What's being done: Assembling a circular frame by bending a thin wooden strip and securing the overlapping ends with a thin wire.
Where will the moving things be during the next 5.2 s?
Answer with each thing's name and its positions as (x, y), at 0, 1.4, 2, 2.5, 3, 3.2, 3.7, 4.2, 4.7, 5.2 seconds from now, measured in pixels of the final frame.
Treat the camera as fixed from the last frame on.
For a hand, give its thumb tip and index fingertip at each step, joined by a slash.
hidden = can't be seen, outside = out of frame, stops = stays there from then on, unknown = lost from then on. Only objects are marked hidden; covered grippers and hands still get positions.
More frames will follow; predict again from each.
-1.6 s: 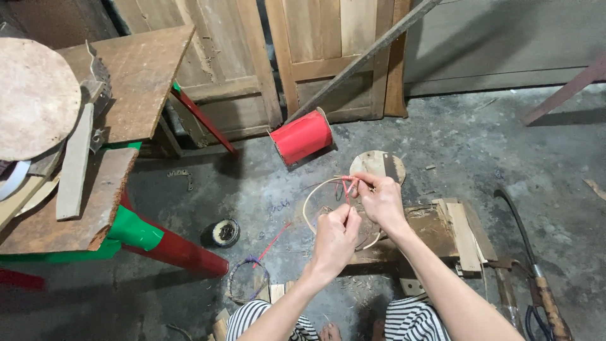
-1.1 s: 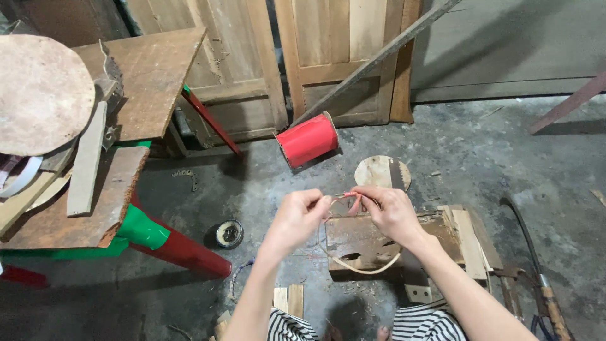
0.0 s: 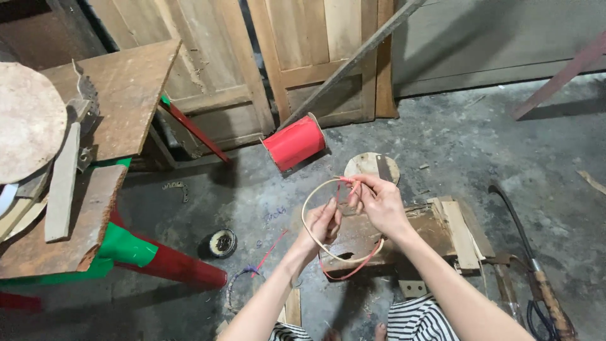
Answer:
thin wooden strip hoop: (342, 220) (352, 202) (327, 219) (337, 216) (343, 221) (344, 220) (344, 216) (340, 202) (339, 198) (343, 193)
thin red wire: (341, 197) (361, 175) (333, 190) (342, 187) (340, 188) (340, 188) (334, 188) (332, 178) (338, 228) (341, 224)
left hand: (332, 198)/(339, 222) (289, 220)/(291, 206) (348, 217)/(339, 195) (344, 210)/(349, 202) (330, 202)/(334, 195) (329, 198)/(331, 197) (323, 179)/(322, 176) (317, 170)/(316, 169) (324, 177)/(331, 179) (334, 177)/(342, 178)
right hand: (359, 186)/(348, 180) (372, 171)/(360, 170) (340, 189)/(328, 186) (349, 187)/(337, 185) (352, 188)/(337, 182) (350, 189)/(337, 182) (347, 185)/(335, 179) (340, 173)/(328, 169) (347, 170)/(336, 166) (354, 166)/(344, 164)

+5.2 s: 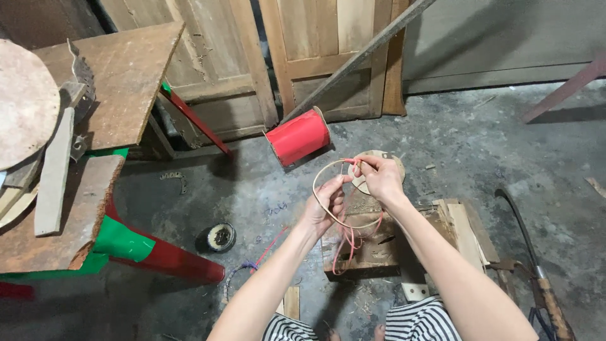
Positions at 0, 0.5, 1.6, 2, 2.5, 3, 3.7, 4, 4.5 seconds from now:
thin wooden strip hoop: (349, 194) (351, 194) (426, 170) (344, 197) (343, 197) (352, 197) (354, 214) (356, 226) (349, 207)
thin red wire: (347, 227) (351, 222) (384, 196) (350, 172) (352, 173) (361, 172) (344, 182) (330, 189) (344, 172)
left hand: (341, 177)/(350, 179) (346, 187)/(356, 191) (256, 250)/(245, 228) (336, 206)/(337, 186) (354, 194)/(352, 192) (364, 198)/(369, 202) (324, 183)/(326, 191) (311, 171)/(314, 180) (325, 179)/(324, 202)
right hand: (362, 166)/(352, 164) (366, 166)/(361, 166) (460, 150)/(455, 143) (361, 170)/(352, 163) (356, 171)/(347, 166) (373, 166)/(366, 162) (356, 181)/(342, 175) (349, 189)/(334, 185) (359, 174)/(344, 167)

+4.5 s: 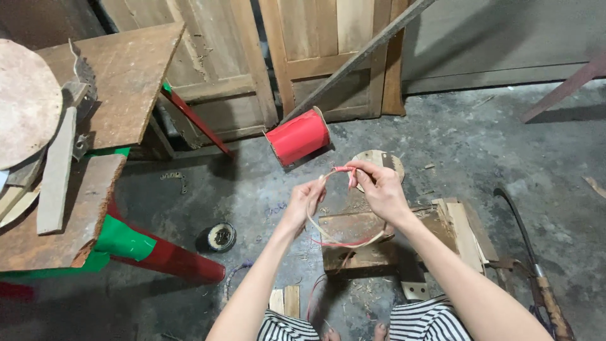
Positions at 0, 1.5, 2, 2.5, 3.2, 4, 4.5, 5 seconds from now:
thin wooden strip hoop: (347, 207) (369, 171) (426, 168) (377, 173) (343, 194) (333, 206) (339, 206) (334, 210)
thin red wire: (343, 172) (379, 225) (350, 220) (324, 204) (344, 171) (338, 176) stops
left hand: (324, 179)/(323, 202) (352, 223)/(348, 236) (225, 307)/(225, 310) unknown
right hand: (358, 174)/(343, 167) (398, 154)/(392, 151) (462, 158)/(459, 150) (411, 153)/(399, 143) (355, 166)/(341, 162) (353, 172)/(339, 169) (356, 173)/(345, 167) (353, 177)/(339, 171)

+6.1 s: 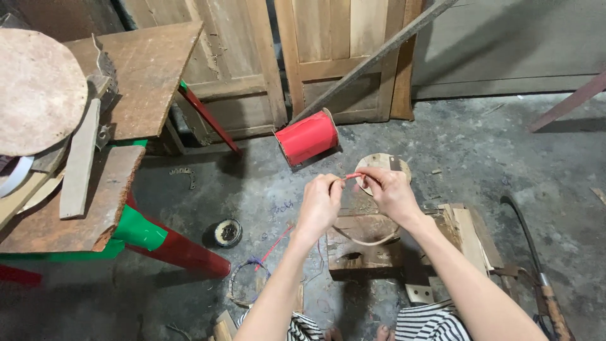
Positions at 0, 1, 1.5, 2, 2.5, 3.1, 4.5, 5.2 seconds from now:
thin wooden strip hoop: (358, 210) (359, 209) (355, 218) (353, 208) (355, 205) (355, 198) (383, 179) (343, 201)
thin red wire: (351, 177) (357, 174) (351, 181) (353, 198) (359, 177) (380, 228) (334, 204) (348, 170)
left hand: (339, 183)/(345, 190) (343, 183)/(341, 194) (334, 172)/(323, 184) (344, 179)/(330, 193) (356, 185)/(337, 201) (360, 195)/(346, 214) unknown
right hand: (368, 180)/(353, 174) (372, 175)/(357, 169) (364, 178)/(348, 175) (370, 171)/(355, 164) (375, 171)/(365, 167) (376, 169)/(369, 167) (416, 158)/(408, 147) (360, 170)/(347, 165)

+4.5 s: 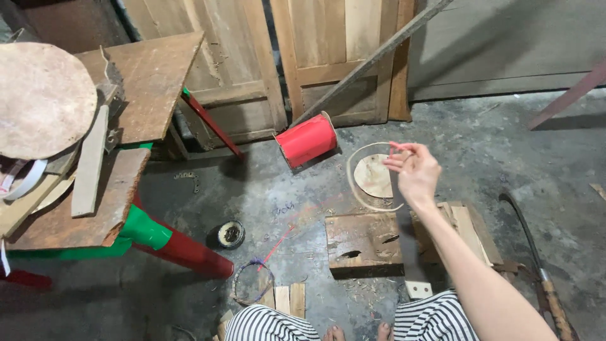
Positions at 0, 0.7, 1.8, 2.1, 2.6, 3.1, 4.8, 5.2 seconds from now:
thin wooden strip hoop: (381, 176) (342, 197) (355, 207) (361, 215) (365, 232) (358, 211) (380, 175) (362, 184)
thin red wire: (333, 202) (346, 167) (355, 179) (352, 184) (346, 200) (354, 179) (339, 218) (372, 156)
right hand: (412, 155)/(404, 144) (358, 167)/(345, 162) (370, 175)/(361, 174) (363, 185)/(354, 182) (357, 198)/(342, 197) (369, 176)/(355, 171) (408, 151)/(404, 149) (387, 156)/(381, 155)

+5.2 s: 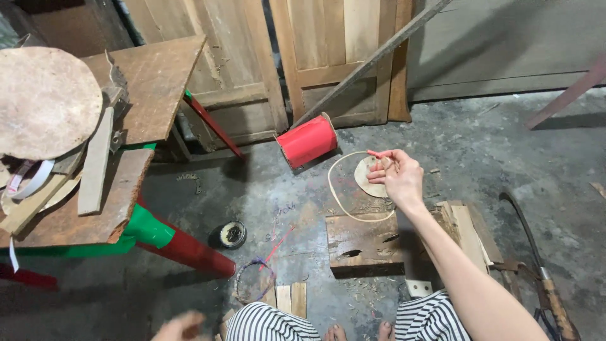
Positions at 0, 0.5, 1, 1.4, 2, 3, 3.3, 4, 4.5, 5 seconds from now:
thin wooden strip hoop: (364, 186) (349, 200) (355, 201) (360, 213) (362, 218) (372, 183) (394, 173) (376, 184) (349, 199) (356, 207)
thin red wire: (373, 157) (355, 172) (363, 174) (351, 180) (352, 181) (375, 228) (332, 211) (345, 219) (355, 169) (359, 177)
right hand: (388, 157)/(382, 156) (364, 167)/(357, 167) (372, 169)/(366, 169) (362, 184)/(352, 180) (364, 182)/(352, 180) (392, 158)/(387, 155) (420, 155)/(416, 153) (397, 157)/(392, 158) (367, 168)/(357, 167) (367, 178)/(359, 174)

